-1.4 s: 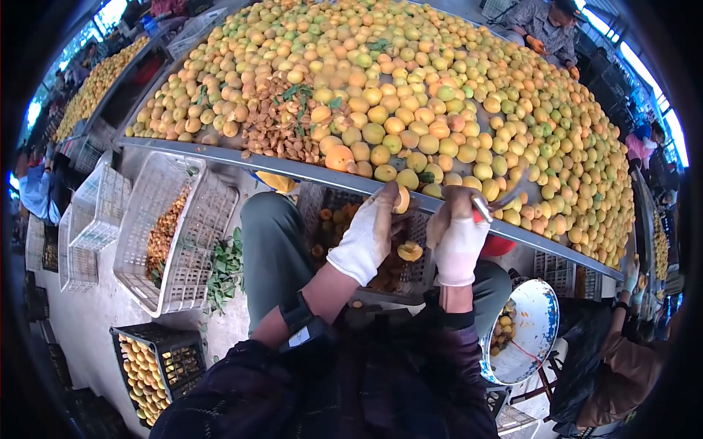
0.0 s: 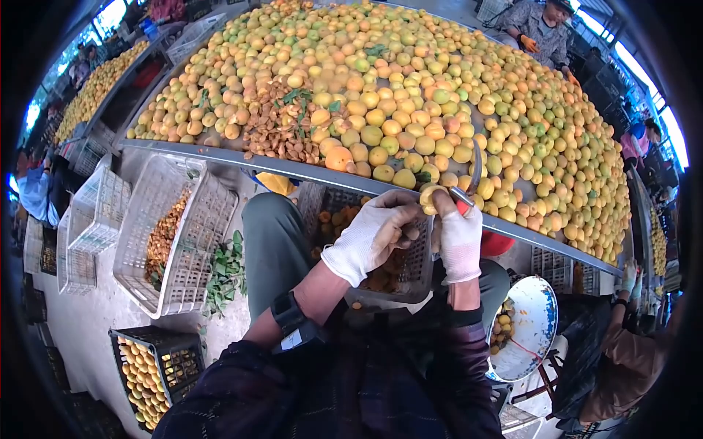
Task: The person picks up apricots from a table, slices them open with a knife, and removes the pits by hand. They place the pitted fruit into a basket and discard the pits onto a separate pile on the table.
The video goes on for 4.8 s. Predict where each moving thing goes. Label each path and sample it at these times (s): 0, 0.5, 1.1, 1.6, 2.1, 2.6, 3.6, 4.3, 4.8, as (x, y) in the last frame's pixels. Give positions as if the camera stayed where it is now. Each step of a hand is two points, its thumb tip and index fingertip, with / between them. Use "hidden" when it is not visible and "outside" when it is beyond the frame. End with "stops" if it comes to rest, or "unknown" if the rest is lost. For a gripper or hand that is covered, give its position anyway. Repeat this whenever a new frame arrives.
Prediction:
curved knife with red handle: (467, 196) (473, 196) (462, 226) (478, 204) (484, 223) (485, 179) (490, 222) (457, 222) (440, 231)
yellow-green apricot: hidden hidden hidden (450, 186) (422, 189) (454, 174) (457, 204) (430, 200) (427, 203)
small green leaf: hidden hidden hidden (429, 179) (400, 178) (397, 111) hidden hidden hidden
left hand: (415, 204)/(420, 201) (406, 159)/(405, 151) (412, 164)/(414, 154) (444, 187)/(444, 170) (406, 181)/(429, 186) (408, 118)/(412, 134) (422, 192)/(445, 188) (414, 196)/(430, 192) (406, 196)/(430, 199)
right hand: (436, 197)/(432, 200) (446, 192)/(443, 200) (437, 234)/(440, 223) (443, 211)/(445, 194) (448, 228)/(462, 199) (446, 193)/(445, 182) (445, 230)/(454, 191) (443, 235)/(457, 210) (429, 245)/(445, 222)

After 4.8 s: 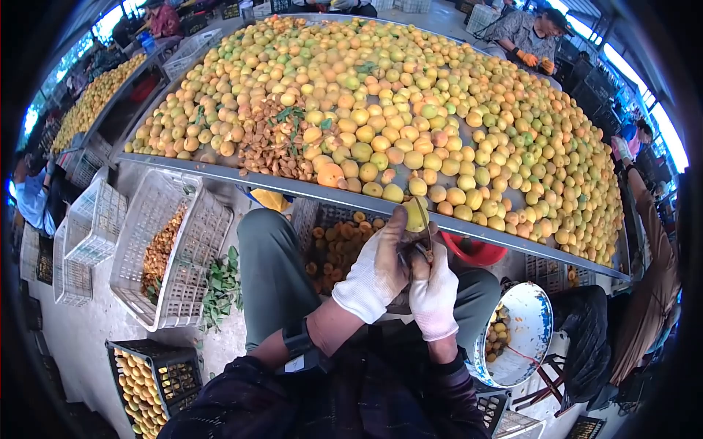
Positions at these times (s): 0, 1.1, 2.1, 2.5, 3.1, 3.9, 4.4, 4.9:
curved knife with red handle: (427, 241) (437, 251) (436, 272) (536, 239) (493, 210) (478, 211) (457, 196) (469, 211)
yellow-green apricot: (414, 215) (430, 226) (421, 256) (431, 257) (418, 253) (405, 247) (384, 219) (398, 236)
left hand: (394, 209)/(418, 211) (427, 234)/(427, 211) (420, 271)/(431, 252) (425, 241)/(441, 255) (407, 234)/(423, 244) (399, 227)/(409, 229) (376, 204)/(391, 211) (384, 213)/(397, 216)
right hand: (418, 255)/(433, 232) (425, 262)/(423, 254) (427, 288)/(431, 276) (546, 237)/(508, 215) (500, 207)/(474, 196) (471, 194)/(453, 188) (431, 180)/(424, 183) (449, 185)/(442, 181)

